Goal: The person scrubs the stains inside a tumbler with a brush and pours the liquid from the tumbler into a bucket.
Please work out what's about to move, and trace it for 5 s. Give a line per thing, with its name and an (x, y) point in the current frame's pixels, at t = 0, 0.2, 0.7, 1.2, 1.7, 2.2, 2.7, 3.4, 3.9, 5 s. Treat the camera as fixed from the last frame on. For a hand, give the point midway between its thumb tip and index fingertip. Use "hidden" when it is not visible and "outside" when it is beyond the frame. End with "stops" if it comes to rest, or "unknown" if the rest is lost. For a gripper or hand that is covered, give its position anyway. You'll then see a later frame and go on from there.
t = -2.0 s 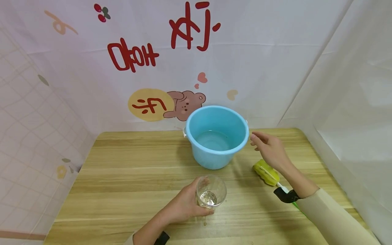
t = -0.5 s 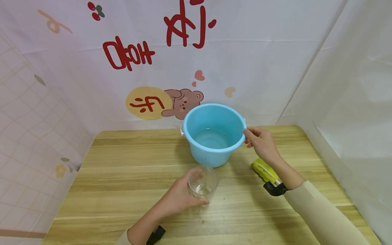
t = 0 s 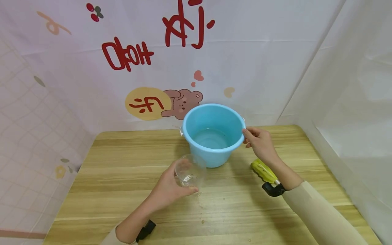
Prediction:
clear glass tumbler: (190, 173) (181, 165) (170, 153) (168, 139) (171, 129) (176, 122) (180, 120) (182, 121) stops
left hand: (194, 174) (185, 166) (174, 154) (170, 139) (173, 129) (179, 123) (182, 120) (185, 121) (186, 120) (190, 119)

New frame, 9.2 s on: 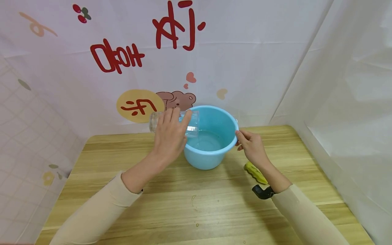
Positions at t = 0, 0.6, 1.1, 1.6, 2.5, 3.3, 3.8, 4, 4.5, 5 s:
clear glass tumbler: (176, 123) (177, 123) (177, 123) (171, 117) (166, 120) (169, 140) (182, 158) (186, 165) (193, 175) (202, 187)
left hand: (186, 122) (186, 122) (186, 122) (179, 116) (168, 121) (174, 142) (184, 159) (189, 167) (196, 179) (205, 191)

